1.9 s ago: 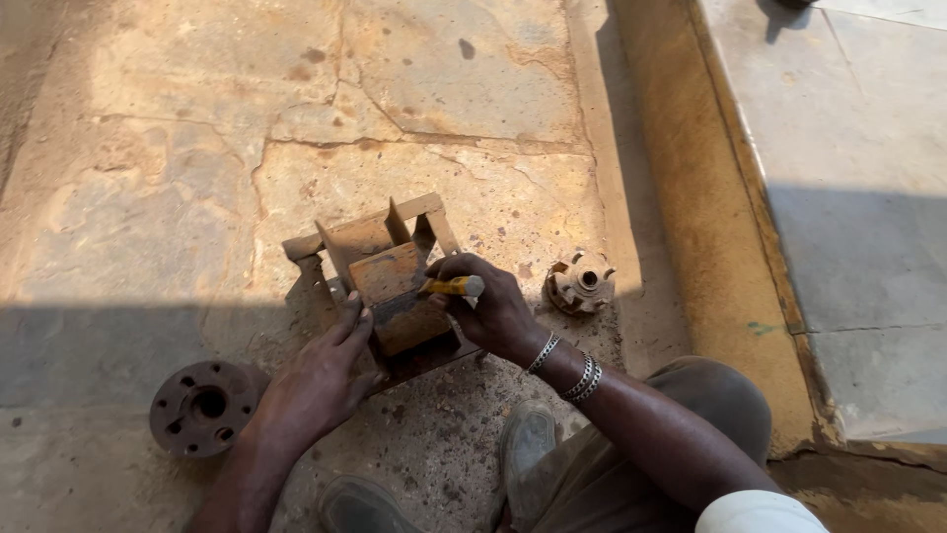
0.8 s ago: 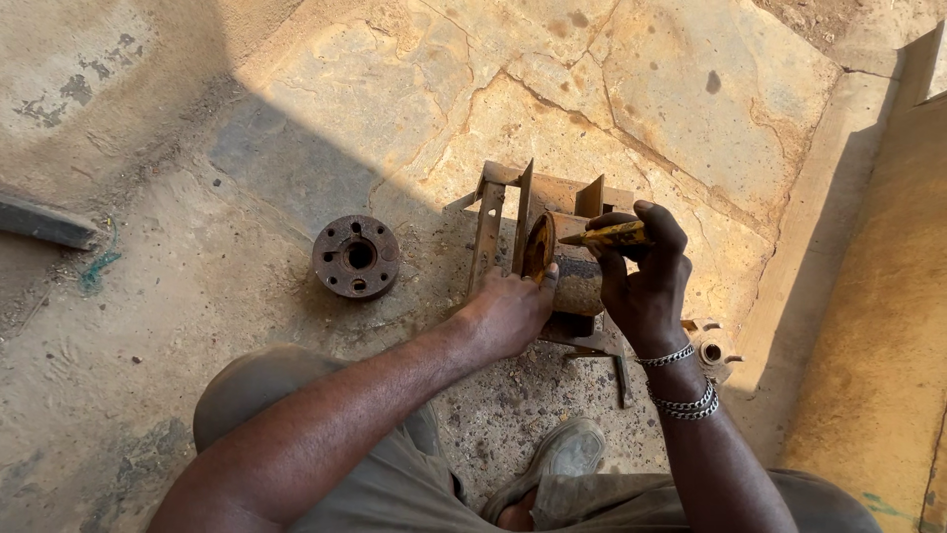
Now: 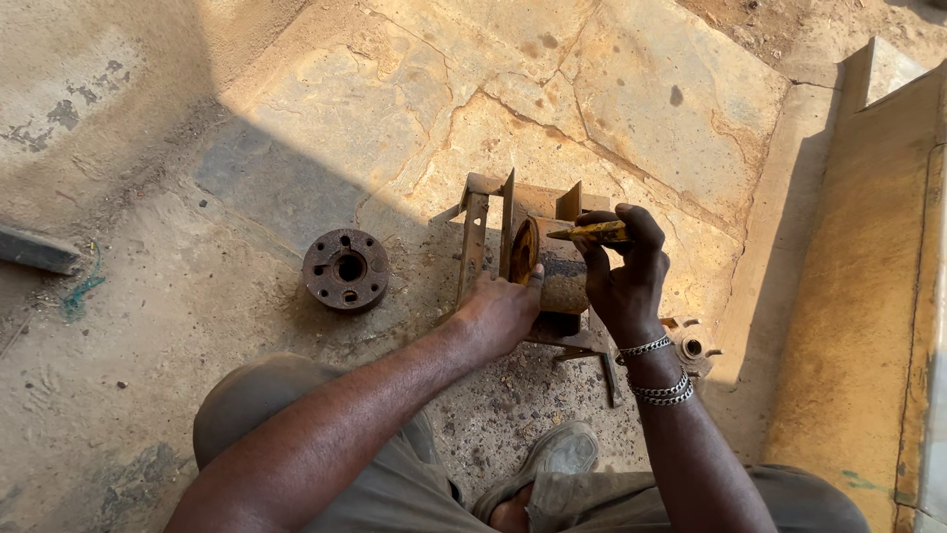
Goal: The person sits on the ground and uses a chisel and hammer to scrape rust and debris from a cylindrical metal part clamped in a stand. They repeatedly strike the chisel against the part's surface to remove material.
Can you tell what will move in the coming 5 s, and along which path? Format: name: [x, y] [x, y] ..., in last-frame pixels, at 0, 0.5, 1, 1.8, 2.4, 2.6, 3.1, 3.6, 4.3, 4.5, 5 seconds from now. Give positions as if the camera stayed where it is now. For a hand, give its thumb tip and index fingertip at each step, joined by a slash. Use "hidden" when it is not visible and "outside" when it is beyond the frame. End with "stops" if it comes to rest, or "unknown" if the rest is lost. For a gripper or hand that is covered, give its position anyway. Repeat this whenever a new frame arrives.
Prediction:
yellow metal chisel: [590, 232] [603, 241] [598, 250] [584, 249] [601, 244] [583, 250] [593, 237] [602, 233] [603, 243] [596, 242] [590, 245]
left hand: [512, 317]/[520, 293] [509, 319]/[513, 298] [512, 313]/[516, 291] [516, 317]/[528, 276] [518, 319]/[523, 285] [514, 312]/[522, 286] [512, 314]/[529, 276] [519, 319]/[520, 287] [516, 325]/[522, 280] stops
right hand: [575, 237]/[605, 204] [585, 243]/[616, 219] [582, 254]/[614, 228] [587, 252]/[617, 224] [582, 247]/[615, 219] [576, 253]/[605, 229] [584, 244]/[614, 218] [592, 238]/[623, 212] [599, 246]/[629, 223] stops

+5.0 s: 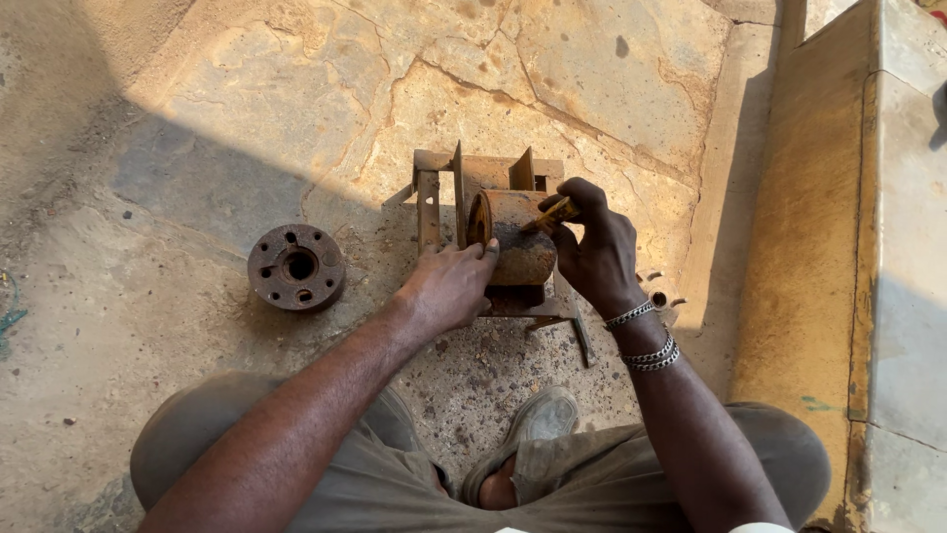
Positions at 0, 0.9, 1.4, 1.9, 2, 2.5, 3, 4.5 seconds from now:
yellow metal chisel: [547, 216] [591, 206] [577, 221] [567, 215] [586, 204] [581, 198] stops
left hand: [485, 308]/[487, 254] [486, 307]/[486, 257] [486, 305]/[481, 263] [488, 303]/[476, 273] stops
right hand: [558, 218]/[584, 190] [576, 209]/[607, 184] [575, 224]/[605, 197] [570, 216]/[598, 185] [575, 210]/[607, 180] [573, 203]/[600, 173] [565, 205]/[591, 173] [558, 202]/[584, 172]

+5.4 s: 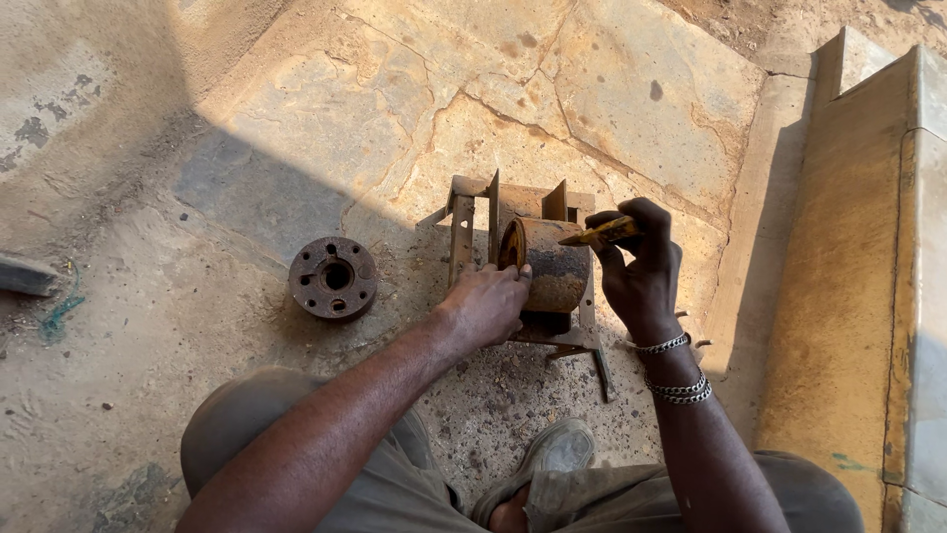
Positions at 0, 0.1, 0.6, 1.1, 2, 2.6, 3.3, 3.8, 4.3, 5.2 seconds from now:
yellow metal chisel: [599, 232] [611, 232] [593, 229] [588, 234] [587, 229] [554, 230] [555, 233] [586, 246] [682, 272] [919, 256]
left hand: [512, 323]/[504, 295] [513, 322]/[503, 296] [511, 321]/[502, 296] [512, 319]/[505, 298] [509, 317]/[509, 295] [506, 317]/[508, 298] [507, 322]/[509, 298] [500, 339]/[501, 318] [494, 372]/[482, 342] [511, 236]/[450, 214]
right hand: [590, 236]/[622, 207] [595, 232]/[628, 206] [585, 231]/[618, 204] [593, 234]/[628, 205] [570, 227]/[598, 199] [559, 233]/[575, 199] [561, 236]/[584, 204] [584, 248]/[606, 209] [664, 268]/[692, 251] outside

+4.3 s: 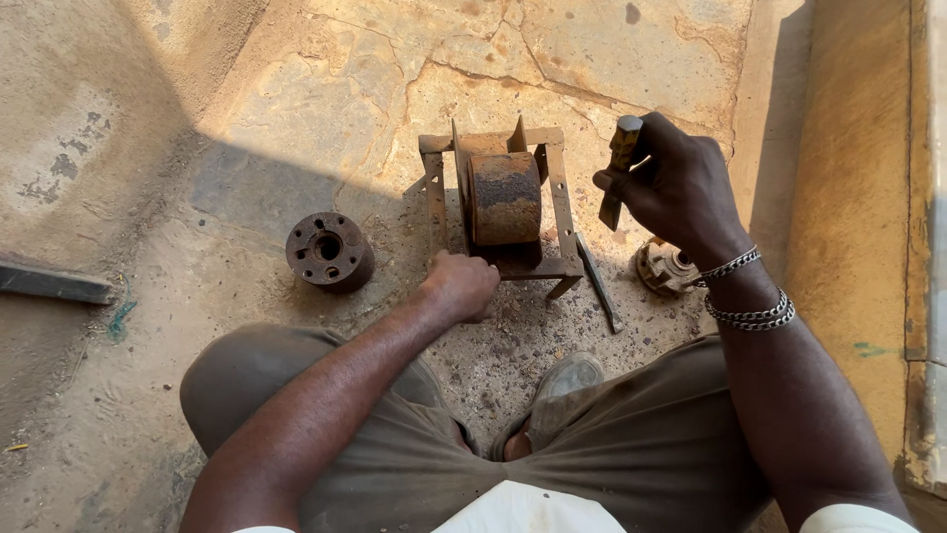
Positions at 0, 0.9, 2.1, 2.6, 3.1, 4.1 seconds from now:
yellow metal chisel: [618, 170] [807, 84] [554, 147] [549, 148] [555, 160] [535, 168]
left hand: [487, 313]/[473, 289] [481, 184]/[424, 176] [501, 222]/[493, 159] [499, 227]/[493, 169] [501, 233]/[491, 170] [497, 231]/[488, 177]
right hand: [600, 170]/[624, 148] [924, 17]/[902, 10] [536, 155]/[549, 133] [533, 154]/[545, 132] [537, 164]/[550, 145] [524, 179]/[549, 121]

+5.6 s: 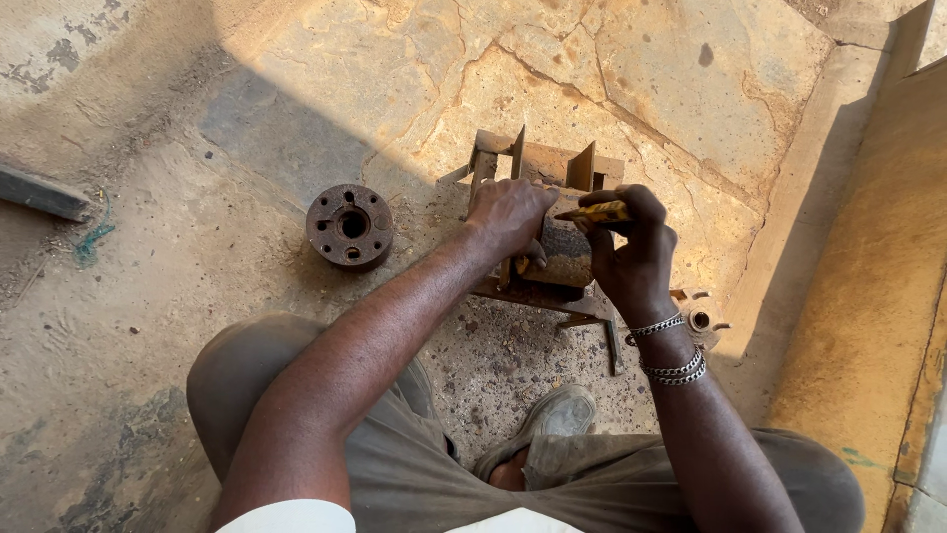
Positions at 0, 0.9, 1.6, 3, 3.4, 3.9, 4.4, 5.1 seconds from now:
yellow metal chisel: [595, 213] [625, 220] [615, 228] [617, 214] [648, 208] [653, 206] [659, 207] [640, 208]
left hand: [534, 235]/[534, 207] [527, 211]/[535, 202] [523, 206]/[545, 191] [521, 218]/[540, 192] [526, 230]/[540, 195] [532, 250]/[542, 196] [528, 251]/[540, 198] [540, 262]/[549, 197]
right hand: [585, 223]/[619, 188] [608, 220]/[649, 202] [604, 230]/[632, 204] [620, 217]/[658, 191] [630, 212]/[666, 185] [633, 213]/[673, 184] [635, 211]/[672, 185] [629, 223]/[659, 193]

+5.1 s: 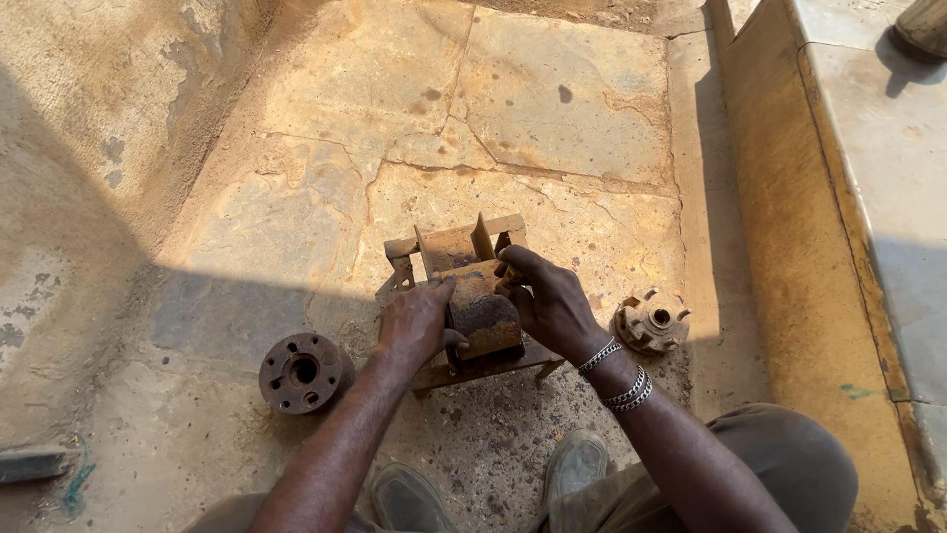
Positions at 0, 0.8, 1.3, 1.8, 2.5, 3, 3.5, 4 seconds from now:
yellow metal chisel: [506, 275] [508, 283] [510, 273] [491, 284] [486, 288] [514, 275] [511, 283] [508, 301]
left hand: [466, 345]/[449, 284] [466, 354]/[451, 279] [473, 341]/[423, 274] [468, 341]/[423, 261] stops
right hand: [508, 289]/[511, 260] [507, 289]/[503, 255] [507, 276]/[510, 246] [490, 286]/[493, 258] [482, 290]/[497, 255] [502, 277]/[539, 243] [494, 288]/[510, 257] [487, 300]/[484, 292]

